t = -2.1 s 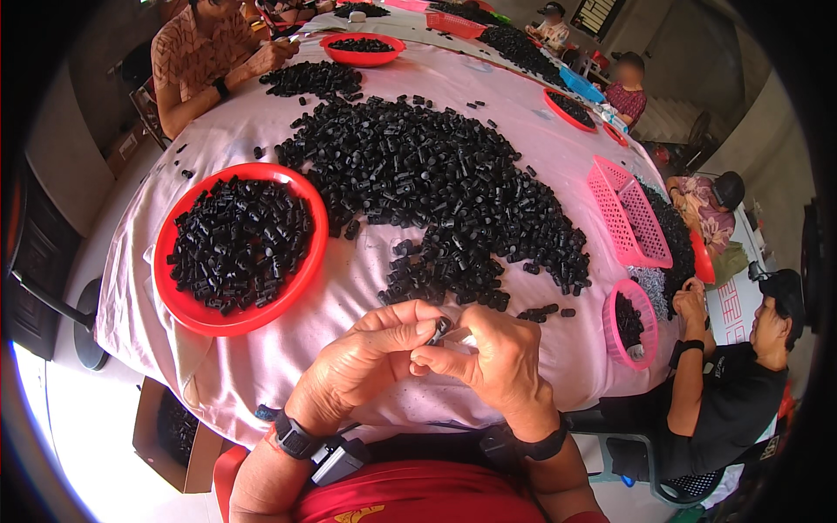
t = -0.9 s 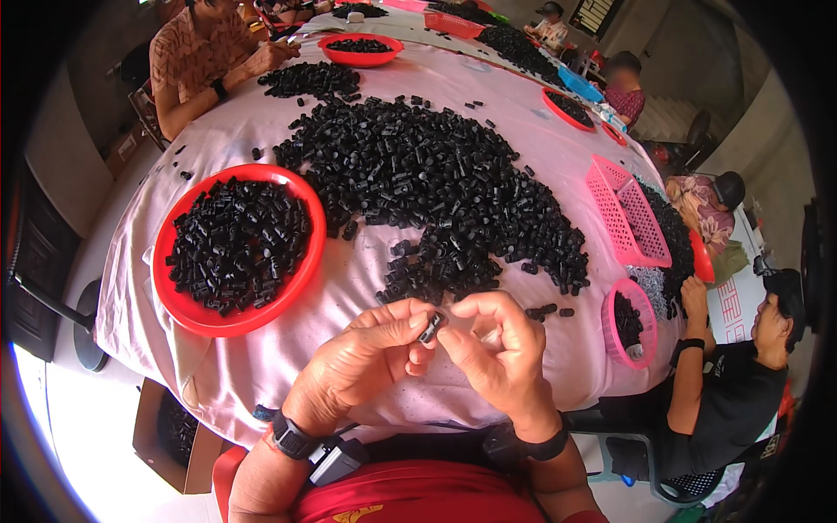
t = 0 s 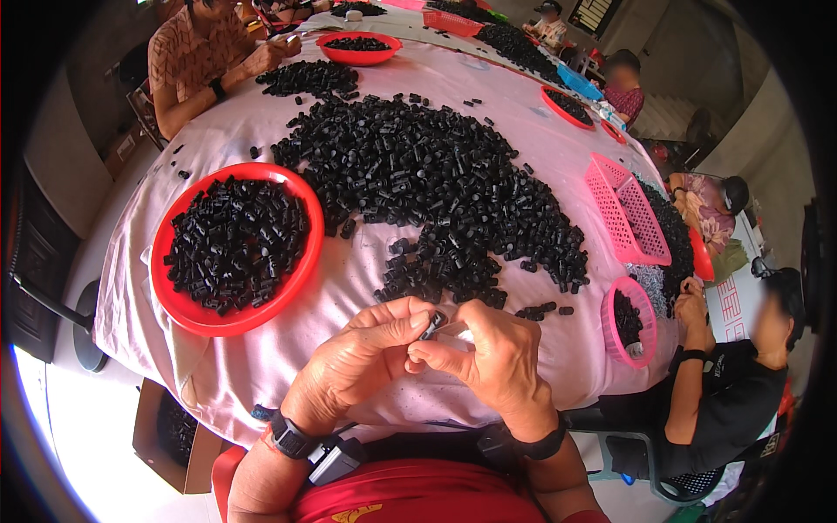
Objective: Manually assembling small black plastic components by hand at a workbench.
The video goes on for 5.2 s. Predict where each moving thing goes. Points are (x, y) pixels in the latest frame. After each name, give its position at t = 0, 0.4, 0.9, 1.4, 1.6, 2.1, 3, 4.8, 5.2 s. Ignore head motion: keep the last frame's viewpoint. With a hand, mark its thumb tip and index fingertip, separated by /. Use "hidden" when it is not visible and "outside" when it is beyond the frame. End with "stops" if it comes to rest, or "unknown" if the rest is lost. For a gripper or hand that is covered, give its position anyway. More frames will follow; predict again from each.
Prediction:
small metal tool with white handle: (456, 329) (455, 329) (457, 331) (465, 338) (464, 337) (462, 336) (477, 341) (464, 337) (463, 337)
right hand: (416, 346)/(458, 328) (412, 348)/(461, 334) (415, 347)/(462, 335) (417, 347)/(464, 336) (414, 347)/(462, 334) (413, 345)/(460, 332) (438, 342)/(442, 311) (413, 358)/(456, 331) (412, 356)/(455, 332)

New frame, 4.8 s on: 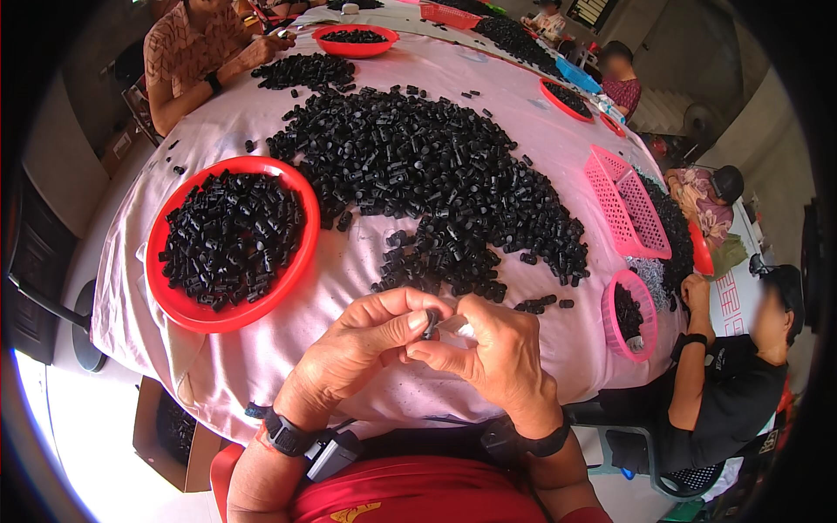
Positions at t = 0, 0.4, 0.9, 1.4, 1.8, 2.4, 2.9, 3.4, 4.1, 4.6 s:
small metal tool with white handle: (464, 331) (463, 331) (462, 331) (462, 331) (463, 330) (463, 329) (462, 329) (477, 333) (482, 329) (482, 320)
right hand: (412, 352)/(456, 325) (411, 350)/(454, 326) (411, 350)/(458, 328) (412, 350)/(459, 328) (412, 350)/(458, 328) (413, 346)/(458, 327) (416, 341)/(455, 325) (432, 330)/(442, 307) (439, 327)/(437, 310) (444, 322)/(441, 309)

